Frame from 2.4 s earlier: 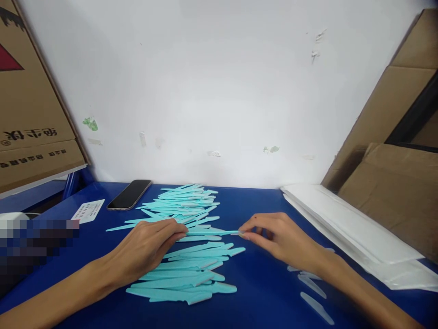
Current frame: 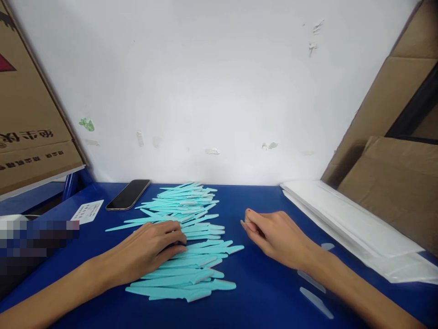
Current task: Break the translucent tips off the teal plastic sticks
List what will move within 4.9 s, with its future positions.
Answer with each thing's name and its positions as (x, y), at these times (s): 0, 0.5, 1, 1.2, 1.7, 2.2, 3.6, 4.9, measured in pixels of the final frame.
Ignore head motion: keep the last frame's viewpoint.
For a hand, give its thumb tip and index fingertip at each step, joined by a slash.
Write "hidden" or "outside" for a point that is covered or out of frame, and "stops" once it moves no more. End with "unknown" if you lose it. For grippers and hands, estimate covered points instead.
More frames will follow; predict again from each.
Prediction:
teal plastic stick: (204, 251) (204, 252) (203, 246) (206, 249) (203, 232) (202, 230) (196, 233) hidden
translucent plastic tip: hidden hidden (293, 255) (291, 257) (258, 230) (245, 229) (224, 237) hidden
left hand: (183, 245)/(187, 247) (183, 245)/(189, 248) (183, 246)/(186, 250) (183, 245)/(184, 250) (180, 234)/(181, 236) (180, 233)/(182, 233) (172, 233)/(187, 226) (177, 229)/(182, 229)
right hand: (248, 226)/(259, 234) (252, 230)/(259, 238) (285, 253)/(278, 246) (295, 261)/(288, 257) (257, 228)/(259, 234) (244, 232)/(235, 222) (239, 242)/(221, 235) (252, 217)/(243, 218)

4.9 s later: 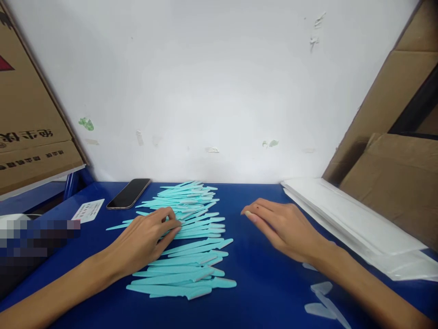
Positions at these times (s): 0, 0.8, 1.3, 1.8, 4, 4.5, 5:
teal plastic stick: hidden (194, 243) (196, 237) (194, 242) (193, 248) (190, 258) (191, 249)
translucent plastic tip: hidden hidden hidden (291, 288) hidden hidden (223, 252)
left hand: (177, 227)/(182, 227) (181, 243)/(182, 247) (181, 241)/(182, 241) (181, 243)/(183, 243) (179, 247)/(190, 246) (179, 257)/(191, 252) (179, 252)/(189, 248)
right hand: (252, 216)/(243, 216) (244, 228)/(242, 233) (283, 268)/(270, 257) (296, 286)/(290, 286) unknown

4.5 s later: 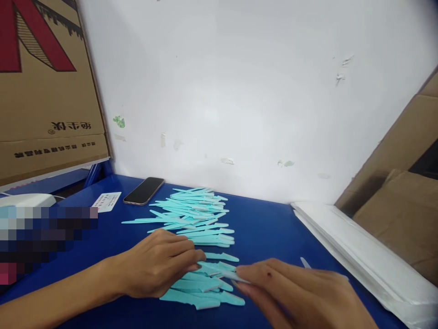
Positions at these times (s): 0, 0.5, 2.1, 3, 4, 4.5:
teal plastic stick: (204, 265) (205, 256) hidden hidden hidden hidden
teal plastic stick: hidden hidden (200, 253) (208, 232) (210, 244) (210, 254)
translucent plastic tip: hidden hidden hidden (252, 232) (238, 249) (238, 259)
left hand: (195, 261)/(205, 259) (194, 257)/(202, 254) (193, 251)/(194, 253) (199, 229)/(195, 240) (199, 234)/(197, 246) (198, 244)/(203, 256)

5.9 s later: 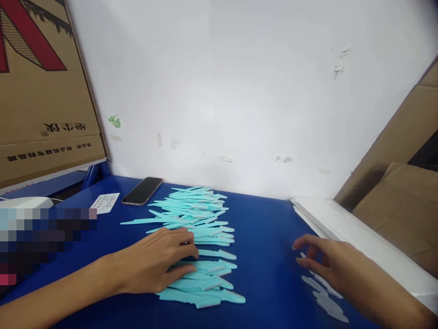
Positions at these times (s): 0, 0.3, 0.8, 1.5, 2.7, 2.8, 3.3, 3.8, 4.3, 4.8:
teal plastic stick: hidden hidden (200, 239) (199, 228) hidden hidden hidden hidden hidden hidden
translucent plastic tip: hidden (327, 279) (283, 261) (228, 229) hidden hidden hidden hidden hidden hidden
teal plastic stick: hidden hidden hidden hidden hidden hidden (195, 245) (197, 242) (200, 239) (200, 228)
translucent plastic tip: hidden hidden hidden hidden hidden hidden (308, 261) (301, 259) (245, 218) (236, 221)
left hand: (192, 268)/(196, 264) (193, 263)/(195, 265) (194, 245)/(193, 249) (192, 228)/(195, 230) (190, 232)/(193, 233) (189, 231)/(193, 234) (195, 263)/(197, 265) (193, 255)/(196, 256) (191, 241)/(194, 245) (192, 234)/(194, 236)
right hand: (300, 255)/(296, 252) (325, 280)/(322, 278) (291, 254)/(292, 263) (233, 233)/(225, 230) (238, 227)/(235, 231) (241, 227)/(239, 233) (295, 236)/(300, 240) (301, 249)/(303, 252) (248, 218)/(241, 212) (239, 221)/(241, 223)

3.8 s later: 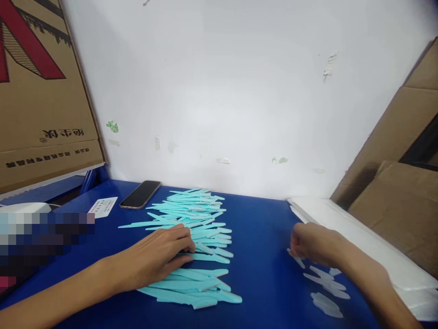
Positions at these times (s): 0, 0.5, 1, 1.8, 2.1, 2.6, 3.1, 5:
teal plastic stick: (194, 244) (196, 241) (196, 230) (196, 238) (198, 240) hidden hidden hidden
translucent plastic tip: (297, 259) (241, 219) (231, 222) (225, 239) (225, 240) hidden hidden hidden
left hand: (189, 257)/(192, 259) (188, 243)/(191, 247) (188, 236)/(190, 238) (186, 241)/(192, 243) (187, 244)/(192, 244) (187, 236)/(194, 234) (188, 316)/(197, 273) (190, 275)/(194, 276)
right hand: (297, 249)/(299, 252) (243, 218)/(237, 213) (233, 222)/(236, 224) (221, 243)/(230, 247) (220, 242)/(225, 246) (241, 222)/(237, 222) (281, 244)/(276, 237) unknown

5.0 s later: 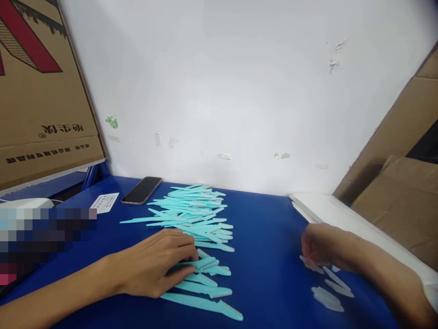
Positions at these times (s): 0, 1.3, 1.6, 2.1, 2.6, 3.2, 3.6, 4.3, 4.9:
teal plastic stick: (188, 263) (196, 237) (198, 245) (197, 251) hidden hidden hidden hidden hidden
translucent plastic tip: hidden (226, 236) (217, 246) (213, 251) hidden hidden hidden hidden hidden
translucent plastic tip: hidden (325, 258) (325, 258) (325, 258) (325, 258) (325, 258) (325, 258) (323, 257) (301, 221)
left hand: (192, 269)/(195, 270) (190, 243)/(201, 240) (194, 248)/(206, 244) (191, 254)/(197, 258) (191, 234)/(201, 230) (194, 260)/(202, 251) (195, 260)/(203, 253) (184, 238)/(206, 232) (173, 239)/(211, 229)

